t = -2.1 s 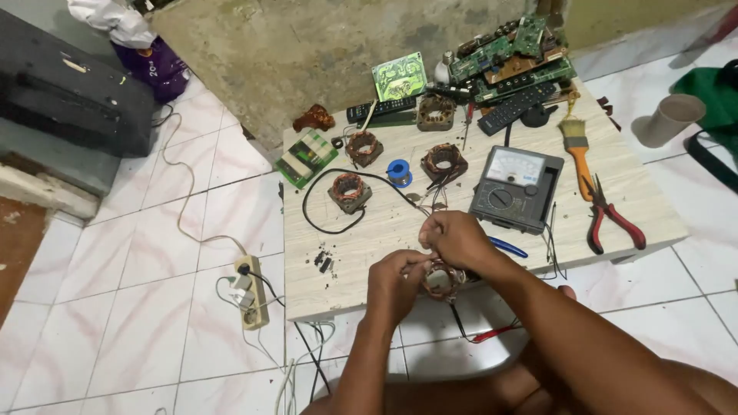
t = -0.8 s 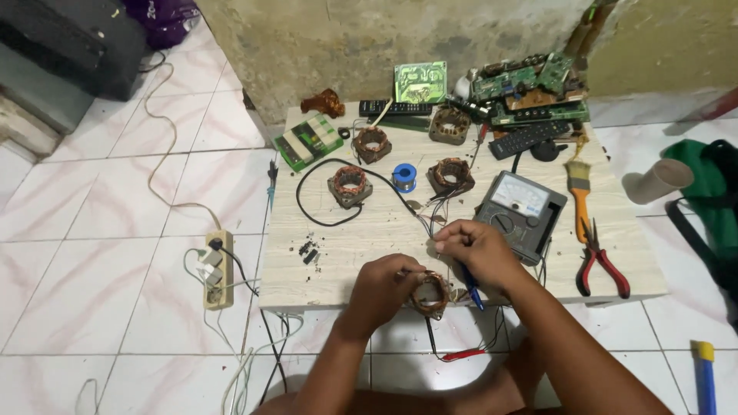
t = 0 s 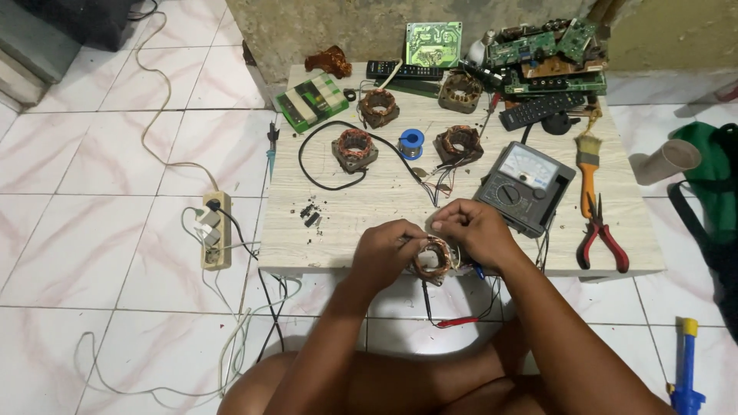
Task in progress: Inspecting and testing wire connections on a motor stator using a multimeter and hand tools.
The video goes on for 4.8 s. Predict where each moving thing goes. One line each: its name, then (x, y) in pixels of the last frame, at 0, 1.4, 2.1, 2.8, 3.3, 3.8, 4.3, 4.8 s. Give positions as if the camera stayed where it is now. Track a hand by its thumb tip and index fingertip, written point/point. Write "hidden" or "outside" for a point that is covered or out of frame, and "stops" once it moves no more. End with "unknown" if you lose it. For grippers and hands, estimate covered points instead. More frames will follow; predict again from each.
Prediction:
right hand: (434, 228)/(435, 219) (425, 238)/(419, 234) (428, 236)/(422, 233) (431, 260)/(437, 257) (429, 253)/(441, 241) (436, 258)/(435, 259) (441, 254)/(435, 256) (441, 252)/(439, 257)

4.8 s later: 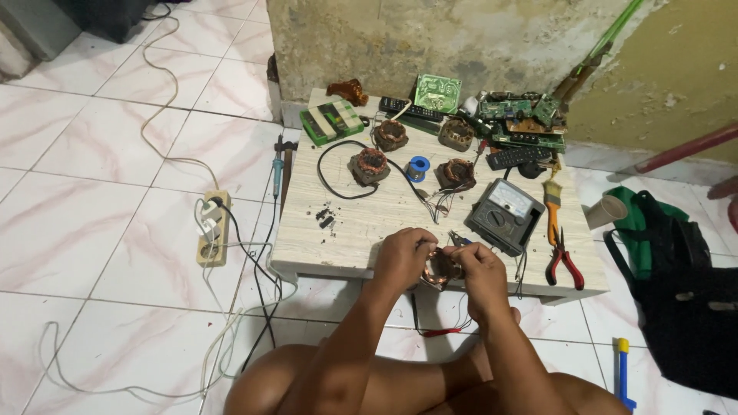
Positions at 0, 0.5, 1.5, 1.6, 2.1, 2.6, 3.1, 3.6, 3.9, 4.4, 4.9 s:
left hand: (430, 244)/(433, 241) (429, 237)/(431, 233) (432, 234)/(434, 233) (430, 234)/(433, 233) (437, 237)/(438, 233) (436, 237)/(440, 233) (432, 238)/(434, 232) (445, 260)/(432, 233) (435, 262)/(432, 236) (435, 249)/(433, 242) (433, 246)/(432, 245)
right hand: (452, 255)/(450, 258) (453, 256)/(451, 257) (441, 233)/(442, 233) (442, 230)/(442, 232) (445, 230)/(442, 231) (462, 235)/(447, 232) (446, 235)/(443, 234) (449, 232)/(450, 234) (454, 232)/(451, 240) stops

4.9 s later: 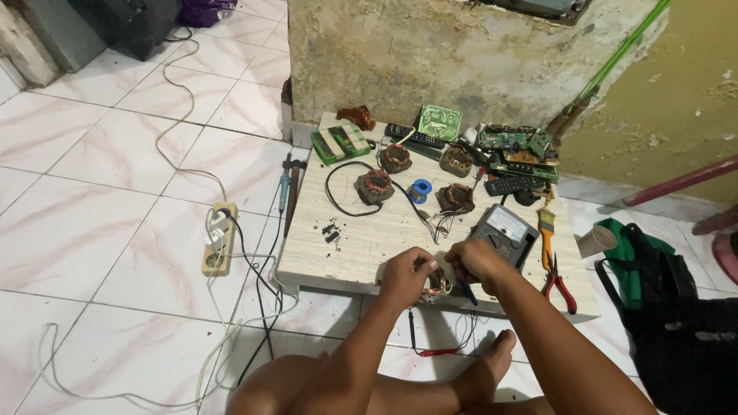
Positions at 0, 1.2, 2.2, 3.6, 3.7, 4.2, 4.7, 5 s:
copper-wound motor stator with loose lead wires: (435, 282) (432, 283) (432, 285) (438, 268) (439, 267) (440, 276) (437, 269) (457, 250)
left hand: (432, 263)/(430, 262) (429, 260)/(431, 259) (430, 264)/(431, 261) (436, 280)/(424, 250) (437, 280)/(417, 245) (422, 255)/(440, 260) (409, 257)/(410, 247) (458, 307)/(435, 243)
right hand: (449, 254)/(451, 264) (438, 245)/(439, 248) (441, 263)/(438, 264) (454, 245)/(453, 252) (455, 250)/(453, 254) (453, 249)/(450, 254) (459, 246)/(456, 248) (475, 225)/(469, 226)

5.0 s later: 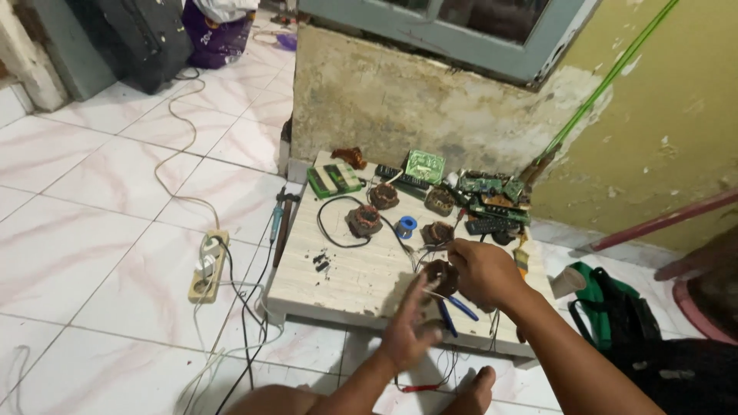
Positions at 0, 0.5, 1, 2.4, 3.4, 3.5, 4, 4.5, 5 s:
copper-wound motor stator with loose lead wires: (438, 278) (442, 279) (450, 272) (434, 281) (434, 287) (437, 282) (421, 289) (426, 276) (422, 286)
left hand: (439, 330)/(419, 270) (397, 279)/(395, 264) (432, 328)/(440, 286) (385, 274)/(412, 272) (416, 289)/(417, 286) (396, 279)/(401, 289) (403, 278)/(413, 263) (376, 257)/(384, 260) (399, 282)/(399, 255)
right hand: (455, 255)/(449, 257) (459, 255)/(459, 262) (462, 248)/(464, 254) (452, 259)/(452, 261) (445, 263)/(450, 266) (450, 263)/(449, 263) (440, 268)/(443, 268) (444, 264)/(439, 261) (440, 270)/(434, 267)

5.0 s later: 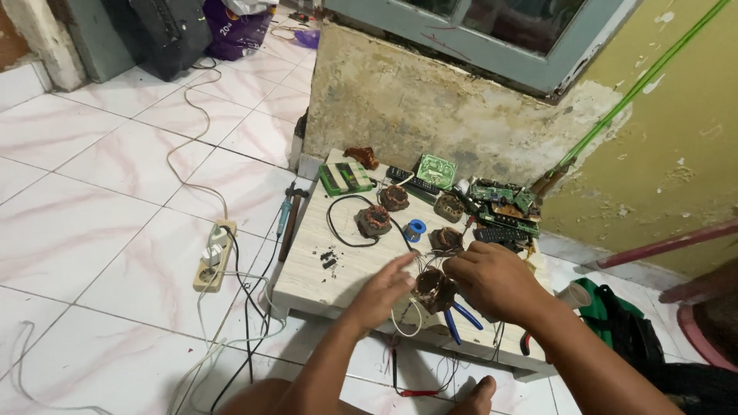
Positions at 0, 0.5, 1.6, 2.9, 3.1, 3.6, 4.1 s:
copper-wound motor stator with loose lead wires: (434, 290) (427, 297) (450, 272) (428, 300) (425, 297) (421, 301) (424, 304)
left hand: (411, 285)/(411, 258) (405, 259)/(417, 265) (391, 265)/(392, 253) (436, 315)/(422, 269) (433, 319)/(420, 270) (440, 309)/(418, 283) (442, 314)/(421, 291)
right hand: (453, 276)/(447, 272) (448, 282)/(446, 281) (474, 259)/(477, 263) (469, 302)/(463, 308) (464, 304)/(460, 310) (451, 322)/(450, 326) (453, 334)/(445, 344)

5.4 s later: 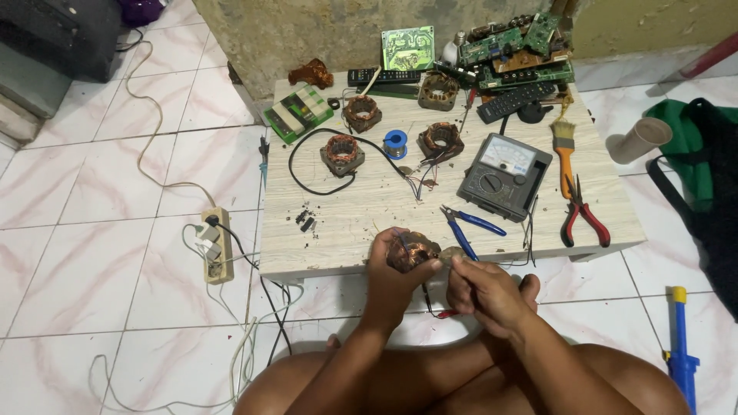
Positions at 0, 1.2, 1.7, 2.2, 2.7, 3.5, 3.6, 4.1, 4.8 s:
right hand: (454, 256)/(458, 286) (478, 261)/(476, 235) (454, 261)/(452, 259) (458, 258)/(453, 270) (444, 275)/(444, 271) (464, 251)/(462, 249) (457, 257)/(456, 256) (457, 264)/(454, 263) (450, 268)/(450, 270)

